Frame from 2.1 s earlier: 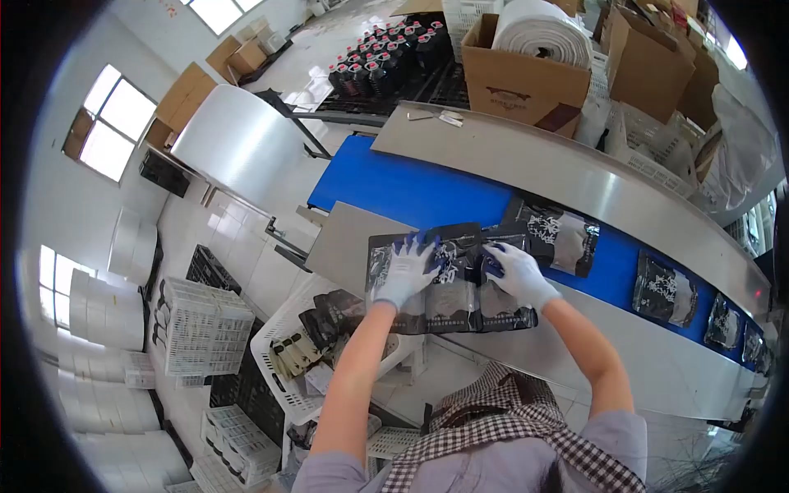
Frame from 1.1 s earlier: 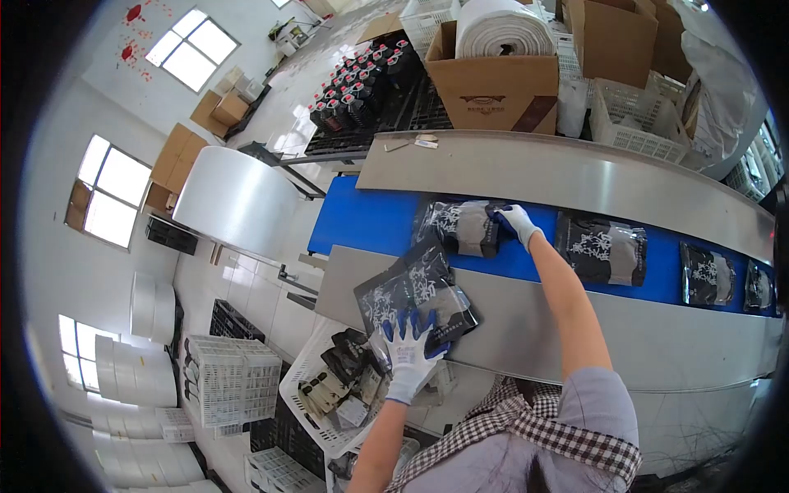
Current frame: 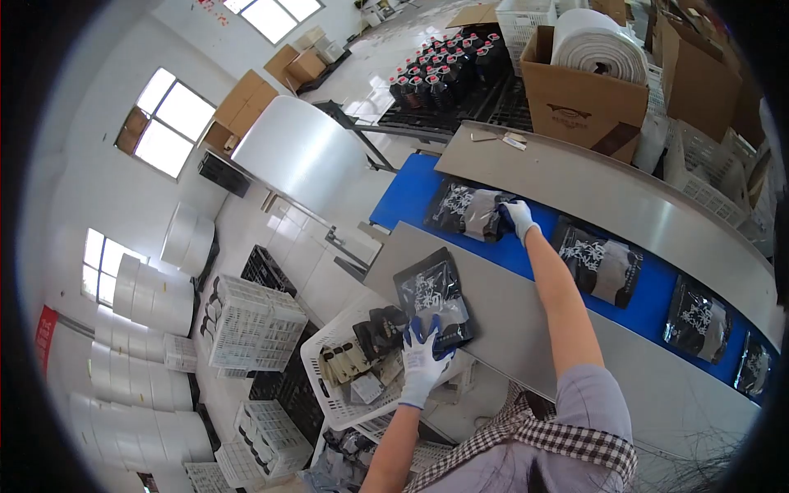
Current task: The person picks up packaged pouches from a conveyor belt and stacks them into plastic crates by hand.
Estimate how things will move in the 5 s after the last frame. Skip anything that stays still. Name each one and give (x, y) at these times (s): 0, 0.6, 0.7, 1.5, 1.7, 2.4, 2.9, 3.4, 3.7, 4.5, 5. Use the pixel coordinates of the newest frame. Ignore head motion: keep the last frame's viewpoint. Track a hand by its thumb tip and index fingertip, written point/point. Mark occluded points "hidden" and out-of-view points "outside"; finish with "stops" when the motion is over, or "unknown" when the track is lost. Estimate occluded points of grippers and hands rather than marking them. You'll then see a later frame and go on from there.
black printed pouch: (469, 210) (508, 234) stops
black printed pouch: (435, 302) (458, 297) (449, 287) (417, 194) (636, 289) stops
black printed pouch: hidden hidden hidden hidden hidden (425, 484) (425, 484) (425, 484) (425, 488) (409, 487) (425, 347)
black printed pouch: hidden hidden hidden hidden hidden outside outside outside outside outside (392, 477)
left hand: (453, 352)/(437, 319) (498, 354)/(476, 319) (496, 350)/(467, 318) (479, 339)/(457, 312) (473, 336)/(453, 310) outside outside outside outside outside outside
right hand: (500, 202)/(500, 204) (489, 312)/(496, 312) (478, 296)/(485, 296) (441, 193)/(449, 196) (432, 218)/(437, 219) (405, 480)/(407, 476) (435, 467)/(440, 463) (422, 474)/(411, 469) (414, 482)/(405, 484) (409, 491)/(412, 481) (473, 369)/(471, 368)

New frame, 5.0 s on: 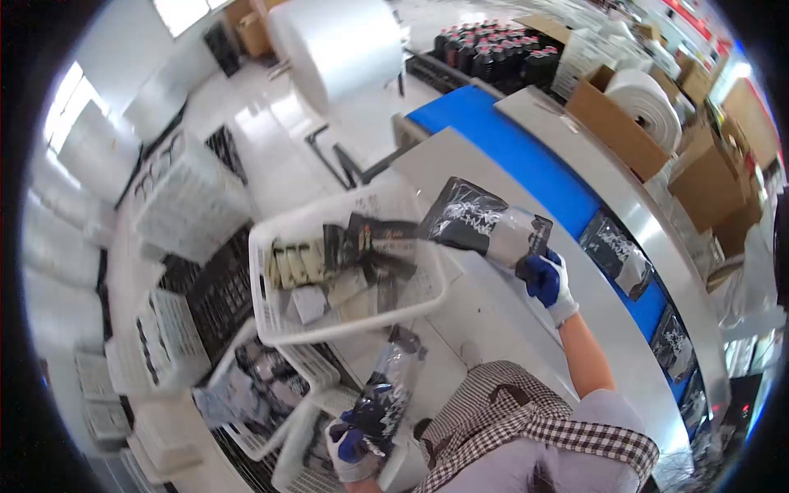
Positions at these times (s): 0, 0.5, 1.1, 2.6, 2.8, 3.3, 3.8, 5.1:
black printed pouch: (486, 227) (572, 159) (738, 274) stops
black printed pouch: (387, 392) (563, 248) (515, 190) hidden hidden hidden hidden (708, 303)
black printed pouch: hidden hidden hidden (337, 420) (337, 420) (331, 423) (316, 428) (600, 185)
black printed pouch: hidden hidden hidden (346, 396) (346, 396) (344, 398) (341, 418) (532, 275)
left hand: (359, 431)/(356, 415) (503, 255)/(512, 243) (436, 185)/(425, 173) (371, 443)/(376, 439) (367, 427)/(373, 424) (360, 418)/(361, 414) (344, 432)/(345, 434) (509, 219)/(505, 226)
right hand: (531, 258)/(525, 260) (562, 199)/(564, 202) (526, 204)/(527, 202) (355, 428)/(347, 419) (337, 418)/(334, 411) (348, 428)/(349, 421) (338, 417)/(335, 409) (597, 254)/(606, 252)

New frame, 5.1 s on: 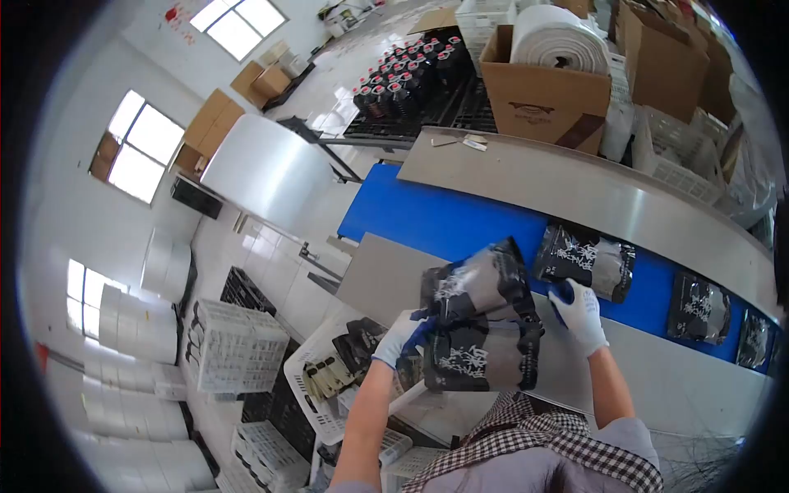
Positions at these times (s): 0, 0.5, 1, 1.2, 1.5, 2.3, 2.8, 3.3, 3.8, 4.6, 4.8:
black printed pouch: (475, 281) (470, 256) (544, 226) (593, 232) (593, 232) (593, 232) (607, 266) (635, 267) stops
black printed pouch: (483, 296) (492, 282) (541, 269) (546, 271) (538, 271) (552, 232) (552, 232) (552, 232) (552, 232) (569, 256) (582, 257)
black printed pouch: hidden (496, 324) (500, 321) (504, 321) (503, 322) (492, 311) (498, 312) (469, 317) (413, 244) (498, 241) (498, 241)
black printed pouch: (481, 356) (467, 348) (477, 344) (479, 343) (481, 345) (474, 340) (476, 346) (479, 346) (472, 338) (472, 343) (475, 345)
left hand: (435, 317)/(435, 323) (426, 300)/(421, 302) (492, 319)/(493, 288) (493, 319)/(492, 289) (491, 324)/(482, 291) (497, 344)/(489, 314) (495, 343)/(491, 315) (509, 374)/(508, 341) (509, 369)/(510, 341) stops
right hand: (551, 297)/(567, 283) (481, 244)/(498, 241) (535, 250)/(541, 254) (548, 255)/(558, 260) (493, 280)/(505, 277) (536, 249)/(554, 217) (602, 286)/(635, 256) (501, 292)/(507, 285) (432, 223)/(436, 226) (582, 296)/(594, 248) (590, 293)/(600, 246)

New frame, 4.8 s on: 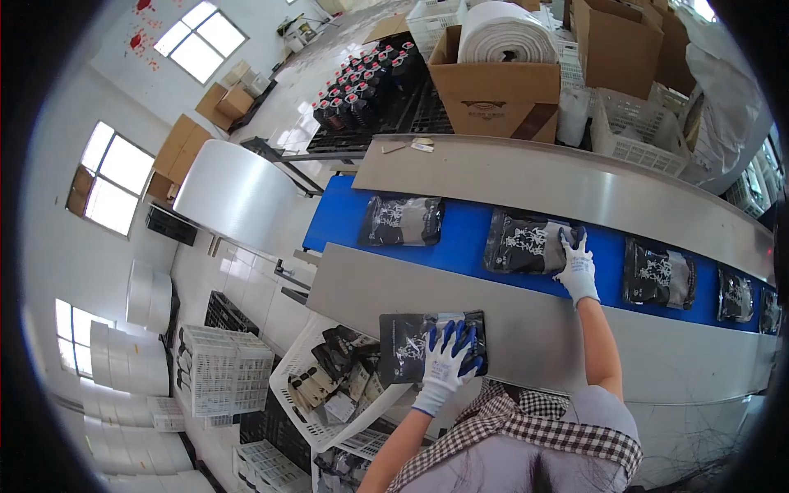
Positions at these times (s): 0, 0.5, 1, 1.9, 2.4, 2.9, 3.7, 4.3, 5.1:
black printed pouch: (433, 346) (459, 340) (377, 274) (639, 302) stops
black printed pouch: hidden hidden hidden hidden outside outside outside outside (421, 294)
black printed pouch: hidden hidden hidden hidden hidden hidden outside outside (289, 433)
left hand: (476, 365)/(470, 337) (449, 362)/(432, 337) (393, 342)/(369, 327) (439, 453)/(430, 459) outside outside outside outside (439, 323)/(425, 313)
right hand: (556, 280)/(562, 231) (464, 345)/(483, 337) (416, 284)/(420, 281) (360, 298)/(360, 297) (416, 491)/(418, 485) (434, 473)/(432, 466) (440, 489)/(437, 487) outside (486, 359)/(480, 352)

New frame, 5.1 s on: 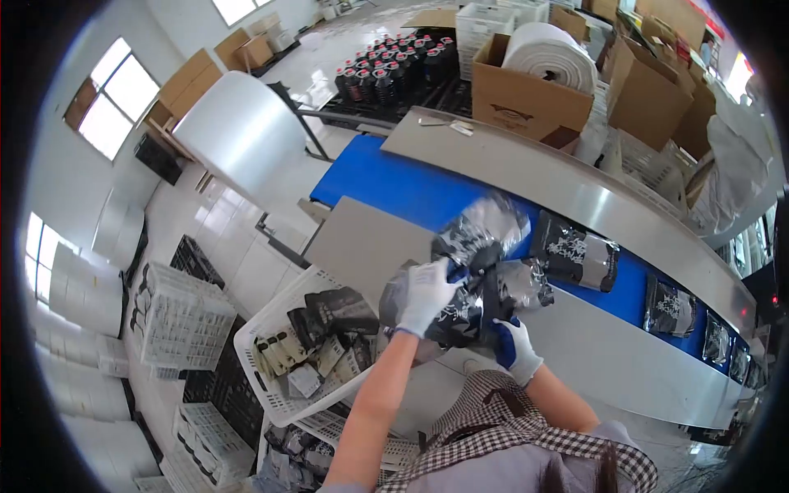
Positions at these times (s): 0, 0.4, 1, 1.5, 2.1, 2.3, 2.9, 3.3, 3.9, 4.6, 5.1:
black printed pouch: (483, 234) (505, 238) (504, 217) (632, 266) stops
black printed pouch: (428, 308) (481, 278) (479, 277) (456, 268) (434, 256) (438, 238) (527, 210) stops
black printed pouch: (508, 288) (510, 294) (510, 294) (510, 294) (510, 294) (510, 294) (510, 294) (491, 295) (455, 254) (418, 173) (418, 173)
black printed pouch: hidden hidden hidden hidden hidden (432, 288) (432, 265) (380, 240) (350, 232) (364, 244) (363, 216)
left hand: (464, 278)/(450, 268) (475, 270)/(458, 247) (466, 317)/(464, 286) (464, 317)/(467, 294) (445, 340)/(458, 307) (443, 337)/(453, 298) (431, 308)/(421, 274) (398, 251)/(374, 228) (363, 231)/(340, 220) (370, 239)/(351, 240) (378, 265)/(357, 246)
right hand: (493, 320)/(488, 314) (530, 236)/(550, 223) (523, 232)/(529, 233) (425, 265)/(415, 239) (416, 262)/(399, 257) (443, 237)/(438, 219) (506, 218)/(518, 216) (530, 294)/(548, 285) (488, 274)/(492, 274) (448, 215)/(469, 207) (391, 239)/(396, 240)

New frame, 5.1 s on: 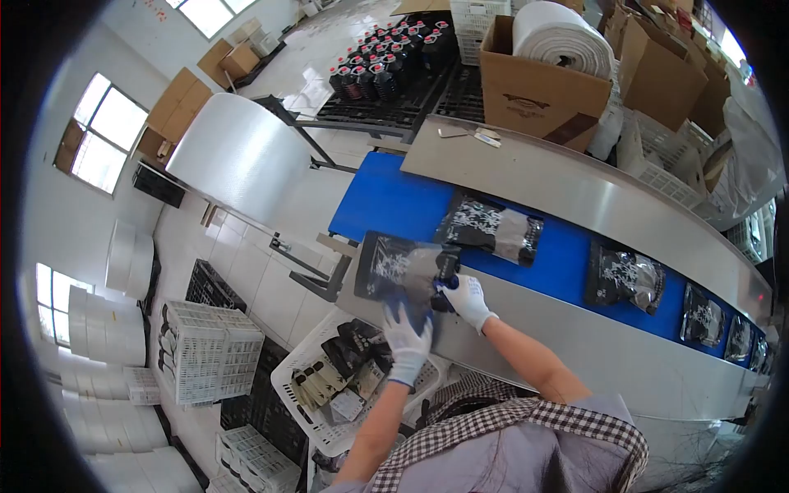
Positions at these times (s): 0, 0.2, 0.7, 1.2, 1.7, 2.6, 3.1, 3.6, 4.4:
black printed pouch: (407, 271) (377, 239) (379, 198) (342, 310) hidden hidden hidden hidden hidden
black printed pouch: hidden hidden hidden (442, 472) (442, 472) (445, 468) outside (441, 484) (449, 455)
left hand: (428, 319)/(400, 300) (439, 324)/(417, 301) (432, 311)/(407, 291) (434, 414)/(410, 414) (447, 488)/(457, 487) (453, 469)/(451, 473) outside outside/(452, 486) (438, 468)/(435, 473)
right hand: (439, 287)/(443, 284) (405, 245)/(415, 244) (415, 202)/(429, 205) (389, 399)/(384, 395) (430, 488)/(434, 485) (453, 462)/(456, 451) outside/(417, 482) (457, 465)/(457, 462) (471, 441)/(468, 431)

